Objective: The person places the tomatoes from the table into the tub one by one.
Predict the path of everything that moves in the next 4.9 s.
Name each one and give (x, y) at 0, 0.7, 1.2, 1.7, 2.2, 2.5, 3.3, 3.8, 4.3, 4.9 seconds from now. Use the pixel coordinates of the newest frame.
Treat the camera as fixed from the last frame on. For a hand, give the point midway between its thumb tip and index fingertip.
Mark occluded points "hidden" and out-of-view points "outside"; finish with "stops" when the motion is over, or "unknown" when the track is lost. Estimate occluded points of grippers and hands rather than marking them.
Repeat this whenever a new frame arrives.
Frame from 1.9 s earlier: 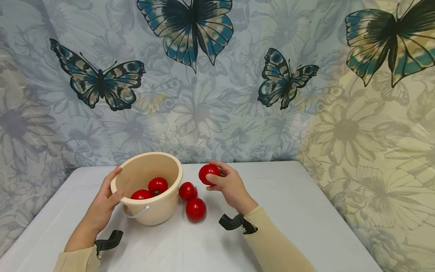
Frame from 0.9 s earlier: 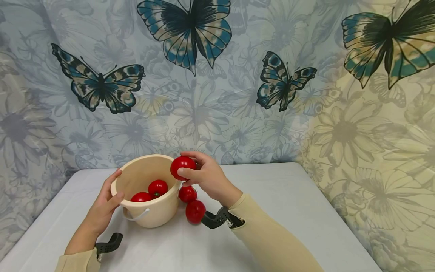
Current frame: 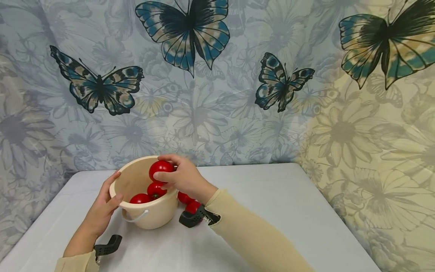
red tomato: (161, 172) (159, 176) (167, 189) stops
right hand: (160, 167) (159, 168) (159, 169) (161, 168) (170, 174) (179, 180) (213, 197) (216, 207) (211, 207) (204, 208)

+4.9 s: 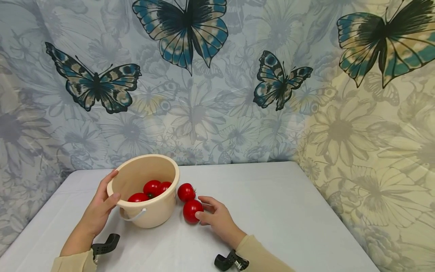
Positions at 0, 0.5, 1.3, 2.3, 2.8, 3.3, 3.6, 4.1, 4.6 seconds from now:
red tomato: (193, 211) (193, 211) (193, 211) (199, 205) (208, 199) (215, 193) (220, 187) (222, 180) (214, 174)
right hand: (202, 206) (196, 208) (193, 209) (202, 201) (210, 197) (218, 190) (224, 184) (227, 175) (218, 168)

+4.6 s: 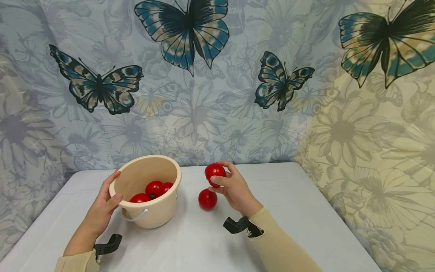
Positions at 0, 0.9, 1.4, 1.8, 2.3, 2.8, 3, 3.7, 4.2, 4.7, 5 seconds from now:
red tomato: (215, 175) (182, 162) (163, 173) (157, 174) (156, 175) (140, 184) stops
right hand: (219, 169) (185, 158) (163, 170) (158, 170) (158, 170) (157, 173) (158, 173) (164, 173) (183, 181) (212, 189) (222, 193)

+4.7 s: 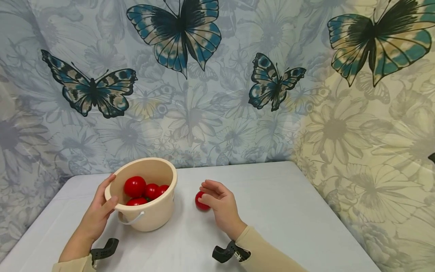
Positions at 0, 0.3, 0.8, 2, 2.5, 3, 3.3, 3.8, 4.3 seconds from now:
right hand: (208, 189) (218, 194) (222, 196) (216, 196) (210, 196) (205, 196) stops

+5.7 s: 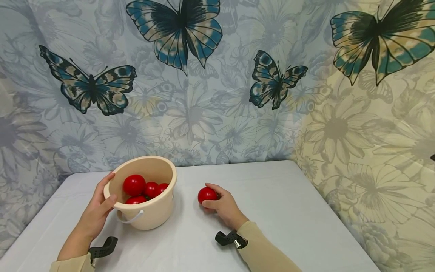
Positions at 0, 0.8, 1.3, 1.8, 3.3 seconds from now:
red tomato: (207, 197) (205, 193) (202, 191) (188, 178) hidden
right hand: (210, 194) (205, 190) (202, 188) (188, 174) unknown

